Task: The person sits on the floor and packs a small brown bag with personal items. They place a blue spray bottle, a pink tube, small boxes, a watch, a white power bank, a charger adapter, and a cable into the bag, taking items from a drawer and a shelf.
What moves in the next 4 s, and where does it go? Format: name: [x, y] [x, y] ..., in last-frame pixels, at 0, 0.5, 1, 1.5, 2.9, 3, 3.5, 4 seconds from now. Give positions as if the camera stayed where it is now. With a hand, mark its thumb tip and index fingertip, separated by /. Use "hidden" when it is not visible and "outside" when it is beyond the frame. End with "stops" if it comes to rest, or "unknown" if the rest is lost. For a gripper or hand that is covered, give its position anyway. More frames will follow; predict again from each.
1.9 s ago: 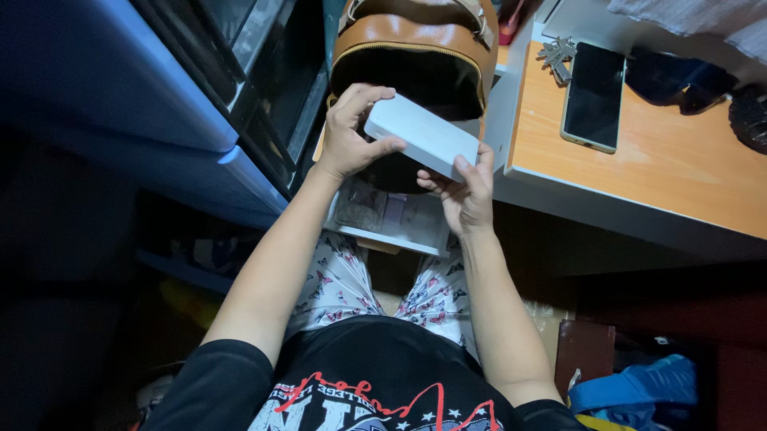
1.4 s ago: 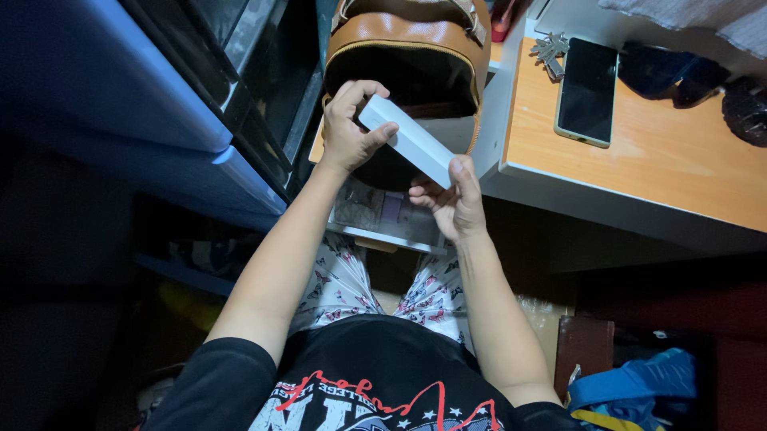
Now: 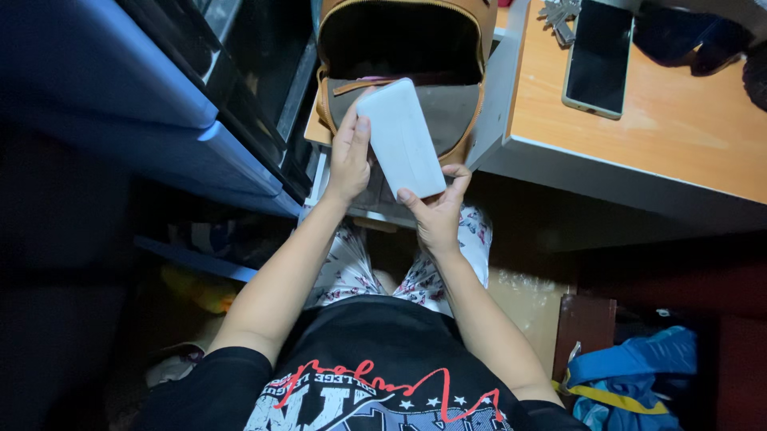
white power bank: [401, 139] [383, 178] [381, 223] [410, 213] [420, 195] stops
left hand: [364, 120]/[375, 90] [348, 167]/[356, 152] [362, 196]/[368, 195] [402, 198]/[397, 201] [416, 177]/[411, 175] [417, 177]/[407, 170] [416, 176]/[405, 162] [411, 183]/[398, 173]
right hand: [400, 190]/[439, 167] [401, 209]/[408, 190] [396, 238]/[389, 238] [422, 225]/[408, 230] [424, 212]/[427, 220] [424, 214]/[430, 220] [416, 234]/[420, 217] [414, 232]/[412, 226]

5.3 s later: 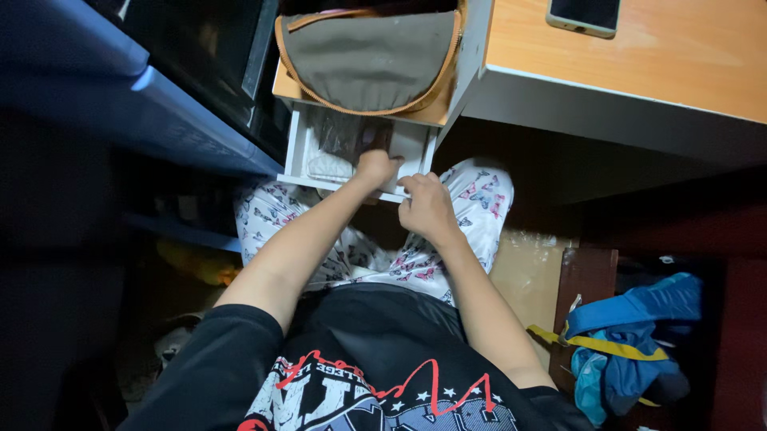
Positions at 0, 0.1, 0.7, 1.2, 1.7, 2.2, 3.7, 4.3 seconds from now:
left hand: [402, 161]/[384, 128] [403, 162]/[386, 136] [402, 159]/[392, 139] [396, 171]/[392, 165] [406, 129]/[413, 101] [382, 73]/[363, 5] [377, 73]/[370, 30] [376, 75]/[366, 27]
right hand: [409, 199]/[402, 186] [411, 188]/[405, 174] [413, 173]/[406, 157] [411, 177]/[407, 169] [408, 170]/[404, 164] [395, 98]/[398, 104] [384, 47]/[374, 13] [377, 23]/[391, 8]

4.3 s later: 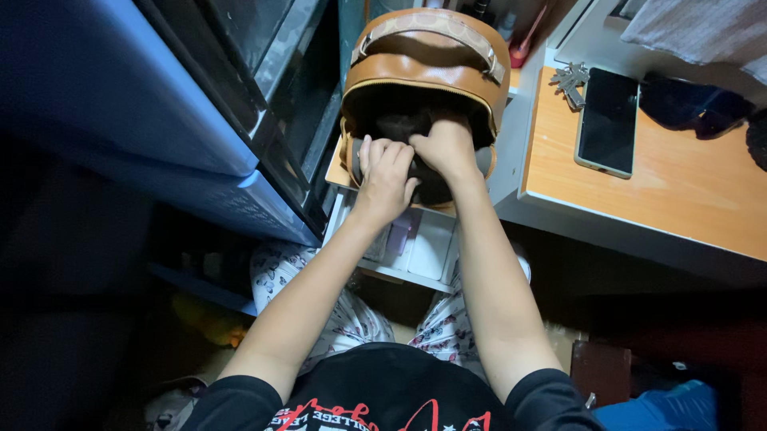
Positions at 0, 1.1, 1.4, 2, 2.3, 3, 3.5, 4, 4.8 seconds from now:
white charger adapter with green sticker: hidden [421, 140] [424, 140] [420, 145] [421, 148] [417, 151] [415, 152] [413, 151] [419, 177]
left hand: [415, 184]/[413, 150] [407, 159]/[393, 116] [398, 153]/[395, 124] [408, 167]/[391, 133] [408, 172]/[394, 123] [406, 174]/[394, 132] [409, 175]/[390, 138] [411, 173]/[389, 140] [423, 204]/[396, 171]
right hand: [417, 138]/[429, 126] [439, 156]/[448, 128] [440, 156]/[452, 125] [439, 163]/[449, 134] [436, 164]/[452, 126] [432, 166]/[447, 128] [433, 164]/[442, 128] [433, 161]/[444, 140] [433, 180]/[446, 155]

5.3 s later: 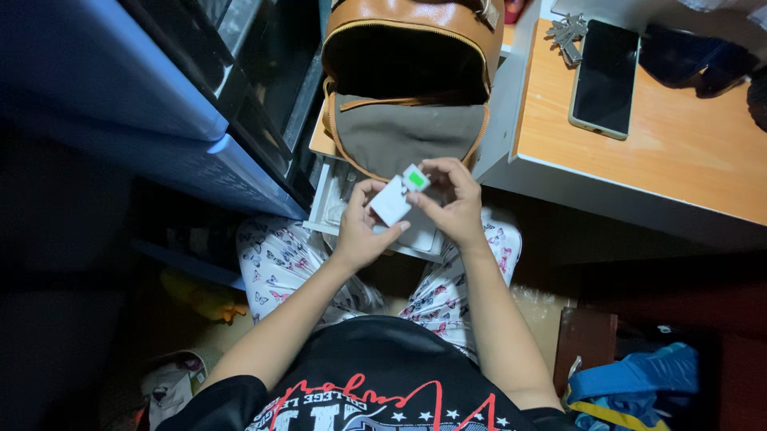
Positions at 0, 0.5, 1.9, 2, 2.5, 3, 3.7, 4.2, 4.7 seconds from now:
white charger adapter with green sticker: [399, 195] [402, 225] [416, 225] [416, 225] [414, 225] [407, 224] [394, 222] stops
left hand: [406, 226]/[386, 188] [401, 250]/[392, 217] [389, 217]/[397, 198] [391, 204]/[400, 188] [391, 197]/[392, 188] [383, 213]/[370, 211] [386, 215]/[384, 206] [385, 218]/[378, 218] [386, 226]/[380, 222]
right hand: [410, 196]/[422, 166] [415, 230]/[421, 208] [410, 224]/[433, 219] [410, 225]/[432, 219] [409, 225]/[431, 222] [404, 223]/[425, 222] [392, 224]/[403, 212] [392, 229]/[406, 222] [389, 228]/[400, 215]

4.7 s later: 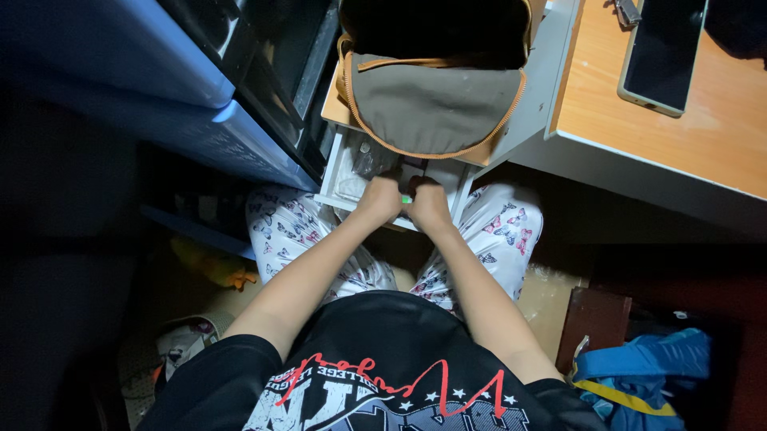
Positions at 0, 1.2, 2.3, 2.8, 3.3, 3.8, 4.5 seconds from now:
left hand: [397, 201]/[390, 197] [420, 191]/[416, 172] [425, 124]/[426, 83] [425, 125]/[426, 81] [427, 126]/[428, 85] stops
right hand: [400, 203]/[411, 190] [427, 207]/[431, 190] [444, 119]/[446, 80] [445, 119]/[447, 80] [453, 79]/[446, 69] [432, 78]/[426, 61] [421, 66]/[423, 31]

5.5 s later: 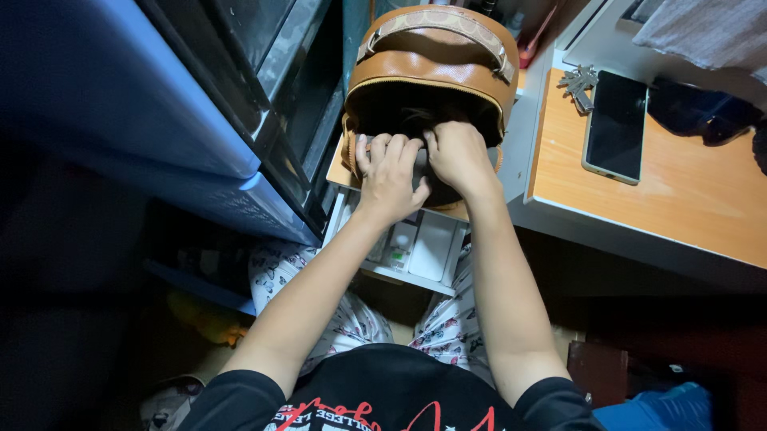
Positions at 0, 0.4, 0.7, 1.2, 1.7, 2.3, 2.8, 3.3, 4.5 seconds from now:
coiled white cable: hidden [421, 125] [423, 132] [425, 142] [425, 154] [408, 178] [415, 211] [412, 233] [415, 240]
left hand: [425, 183]/[419, 144] [424, 182]/[415, 142] [421, 185]/[409, 139] [404, 171]/[398, 166] [407, 191]/[398, 174] [386, 185]/[394, 176] [405, 206]/[414, 198] [400, 227]/[409, 223] [398, 232]/[397, 219]
right hand: [428, 133]/[436, 144] [431, 157]/[431, 139] [427, 178]/[429, 153] [428, 194]/[429, 167] [408, 217]/[426, 182] [410, 241]/[413, 220] [431, 217]/[445, 192] [430, 236]/[427, 229] [426, 258]/[429, 242]

